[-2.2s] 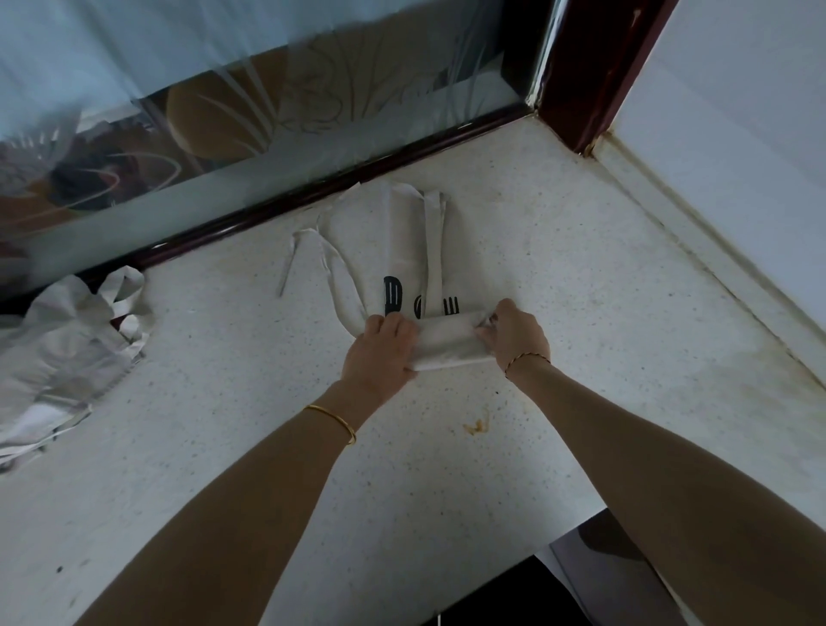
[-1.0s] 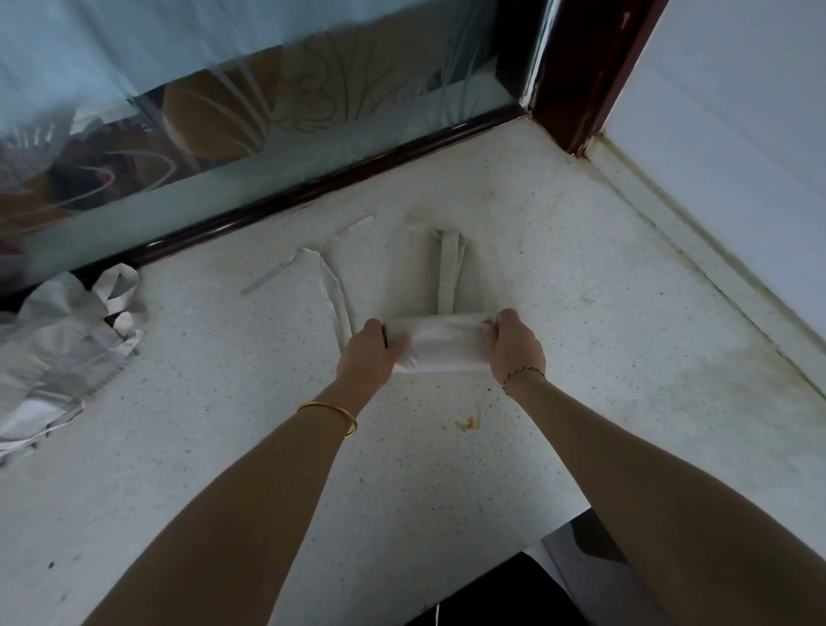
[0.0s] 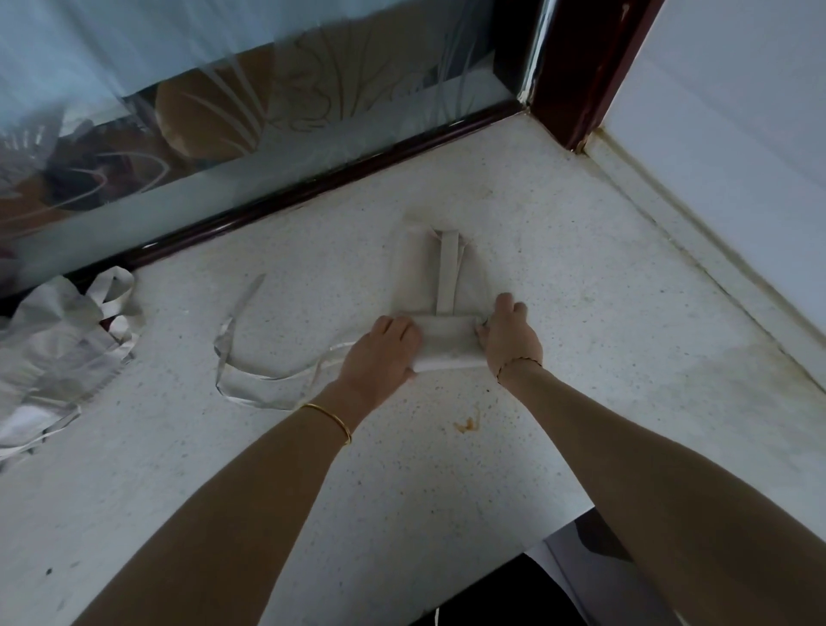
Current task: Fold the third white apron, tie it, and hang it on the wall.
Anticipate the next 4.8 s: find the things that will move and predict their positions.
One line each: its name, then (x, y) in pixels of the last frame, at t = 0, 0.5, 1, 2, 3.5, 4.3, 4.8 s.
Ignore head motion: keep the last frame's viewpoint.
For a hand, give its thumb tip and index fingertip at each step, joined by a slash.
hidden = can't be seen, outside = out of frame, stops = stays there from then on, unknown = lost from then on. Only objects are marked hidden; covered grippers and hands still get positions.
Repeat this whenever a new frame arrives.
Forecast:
white apron with black print: (447, 336) (443, 332) (438, 342) (427, 345) (472, 312) (459, 274) (439, 285)
left hand: (415, 366)/(413, 329) (411, 336)/(406, 326) (408, 339)/(386, 324) (406, 339)/(376, 320) (373, 272)/(375, 274) (408, 288)/(422, 284) (409, 289)/(418, 276)
right hand: (484, 320)/(498, 313) (476, 329)/(492, 322) (473, 327)/(493, 317) (445, 327)/(448, 316) (468, 295)/(488, 297) (458, 253)/(443, 253) (434, 265)/(416, 263)

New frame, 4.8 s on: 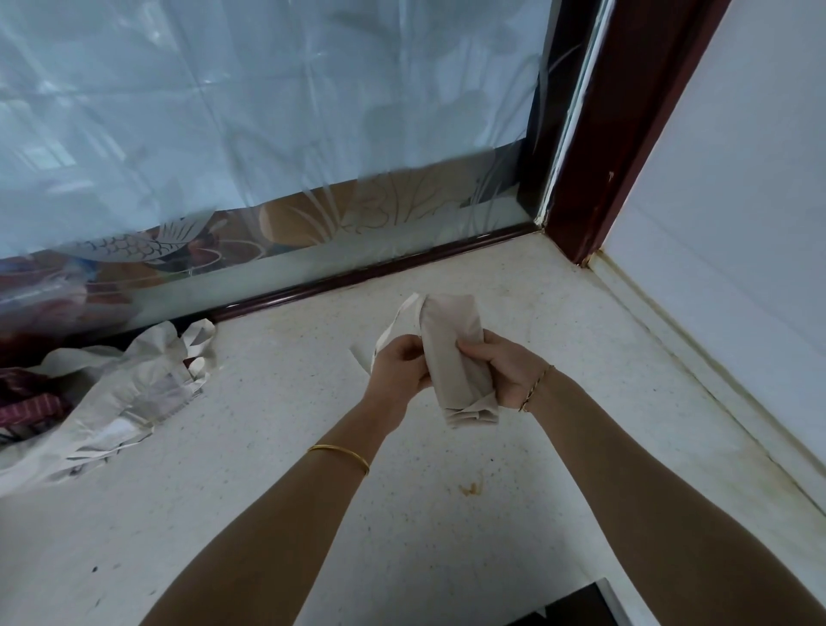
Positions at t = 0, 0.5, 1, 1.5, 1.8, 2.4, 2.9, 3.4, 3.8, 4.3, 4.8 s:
white apron with black print: (456, 359) (450, 351) (441, 369) (424, 349) (412, 348) (441, 371) (429, 347) (399, 332) (397, 329) (410, 327) (382, 316)
left hand: (432, 359)/(440, 350) (447, 348)/(429, 338) (436, 370)/(436, 346) (421, 351)/(427, 335) (406, 349)/(397, 342) (450, 335)/(437, 315) (417, 329)/(423, 335) (386, 319)/(401, 331) (377, 312)/(382, 308) (381, 312)/(399, 315) (363, 312)/(389, 314)
right hand: (453, 343)/(439, 340) (447, 337)/(443, 334) (483, 303)/(462, 293) (442, 342)/(433, 341) (440, 350)/(451, 363) (408, 311)/(421, 331) (477, 265)/(463, 262) (445, 323)/(451, 340) (435, 308)/(436, 324) (442, 306)/(445, 317) (475, 287)/(471, 291)

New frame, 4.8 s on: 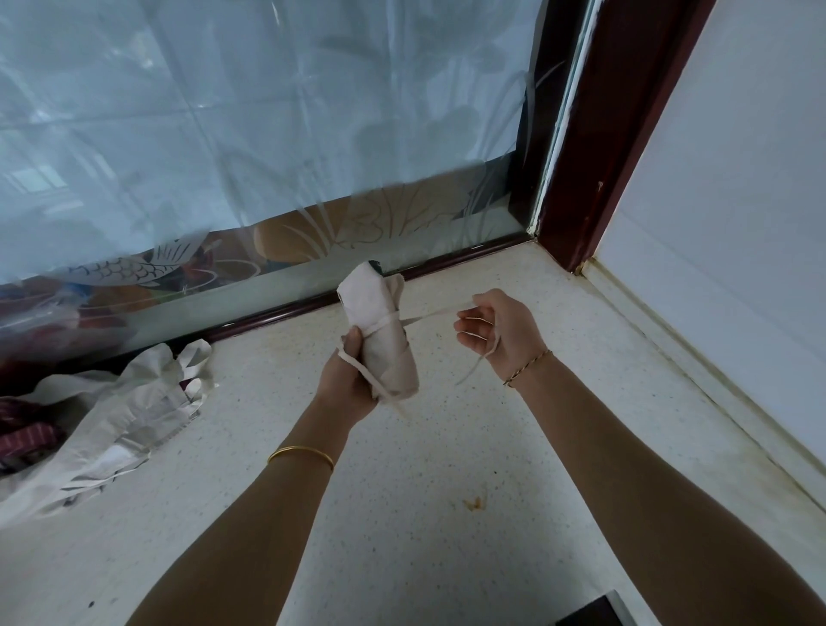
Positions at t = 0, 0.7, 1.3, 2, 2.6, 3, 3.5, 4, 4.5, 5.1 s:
white apron with black print: (381, 333) (401, 331) (404, 334) (427, 360) (430, 477) (429, 471) (428, 472) (435, 465) (444, 433) (432, 412)
left hand: (361, 329)/(387, 330) (372, 323)/(392, 321) (367, 323)/(393, 318) (400, 357)/(422, 356) (406, 482)/(414, 479) (397, 457)/(409, 465) (424, 474)/(410, 469) (415, 466)/(404, 461) (423, 434)/(427, 428) (412, 408)/(414, 410)
right hand: (472, 301)/(469, 305) (434, 322)/(438, 326) (455, 324)/(460, 334) (440, 362)/(437, 366) (457, 456)/(463, 458) (474, 407)/(478, 420) (459, 426)/(465, 435) (456, 448)/(461, 454) (441, 457)/(438, 465) (423, 433)/(422, 444)

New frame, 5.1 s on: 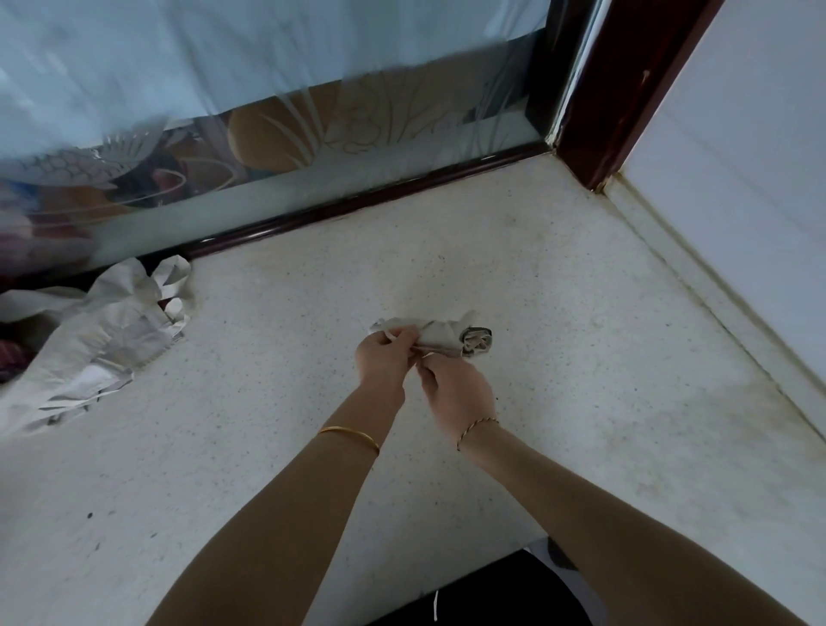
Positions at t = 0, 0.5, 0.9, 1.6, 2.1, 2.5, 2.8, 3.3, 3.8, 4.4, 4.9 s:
white apron with black print: (435, 337) (430, 353) (424, 363) (415, 344) (426, 367) (437, 353) (433, 339) (412, 306) (400, 301) (405, 301) (388, 294)
left hand: (413, 332)/(415, 335) (411, 337)/(421, 339) (402, 344)/(406, 352) (384, 320)/(398, 330) (403, 328)/(417, 331) (354, 325)/(373, 327) (378, 316)/(378, 335) (397, 295)/(404, 297) (386, 289)/(389, 286) (392, 289)/(397, 289) (384, 289)/(397, 297)
right hand: (425, 359)/(422, 370) (438, 325)/(432, 332) (439, 338)/(437, 344) (438, 341)/(448, 341) (448, 360)/(456, 361) (460, 354)/(472, 353) (457, 339)/(469, 340) (436, 292)/(445, 298) (431, 271)/(429, 279) (437, 269)/(433, 277) (440, 263)/(430, 257)

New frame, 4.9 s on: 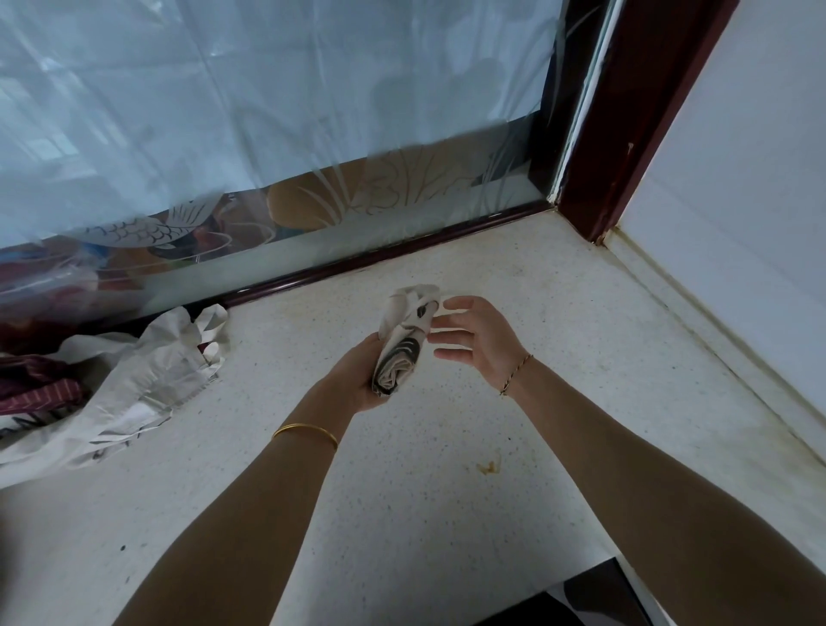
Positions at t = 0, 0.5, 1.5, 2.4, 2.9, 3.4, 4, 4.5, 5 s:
white apron with black print: (405, 338) (396, 325) (448, 387) (410, 346) (398, 350) (393, 358) (391, 355) (403, 338) (397, 338)
left hand: (402, 334)/(413, 340) (393, 328)/(409, 331) (441, 371)/(451, 378) (403, 340)/(418, 357) (386, 338)/(393, 347) (374, 343)/(368, 346) (370, 340)/(365, 346) (383, 322)/(379, 331) (376, 318)/(372, 328)
right hand: (452, 310)/(443, 305) (417, 346)/(415, 351) (456, 336)/(452, 344) (469, 341)/(475, 349) (500, 292)/(501, 304) (436, 280)/(442, 297) (518, 295)/(514, 309) (447, 351)/(447, 351) (458, 336)/(458, 334)

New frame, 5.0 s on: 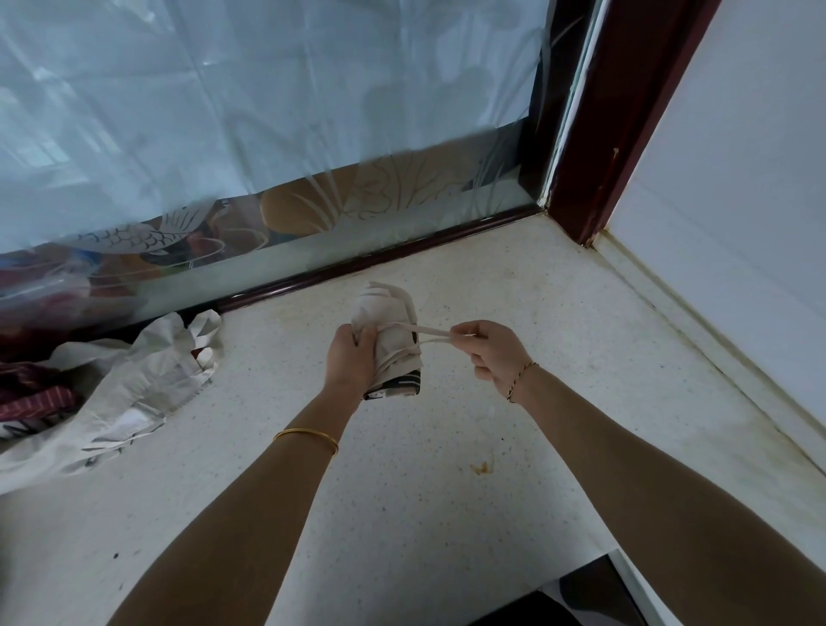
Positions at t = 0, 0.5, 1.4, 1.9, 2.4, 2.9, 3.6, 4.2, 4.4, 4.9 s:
white apron with black print: (390, 341) (388, 338) (390, 308) (410, 310) (432, 337) (442, 367) (408, 372) (410, 361) (400, 360) (403, 359)
left hand: (368, 321)/(365, 332) (370, 318)/(367, 327) (377, 302)/(394, 304) (402, 303)/(422, 314) (420, 313)/(444, 335) (449, 347)/(451, 365) (422, 352)/(414, 361) (408, 343)/(414, 351) (401, 354)/(404, 352) (403, 354)/(411, 353)
right hand: (450, 338)/(450, 336) (442, 322)/(437, 332) (452, 291)/(441, 301) (441, 308)/(442, 318) (455, 316)/(456, 314) (456, 322)/(461, 326) (425, 324)/(434, 329) (441, 333)/(450, 347) (436, 338)/(434, 356) (436, 351)/(442, 370)

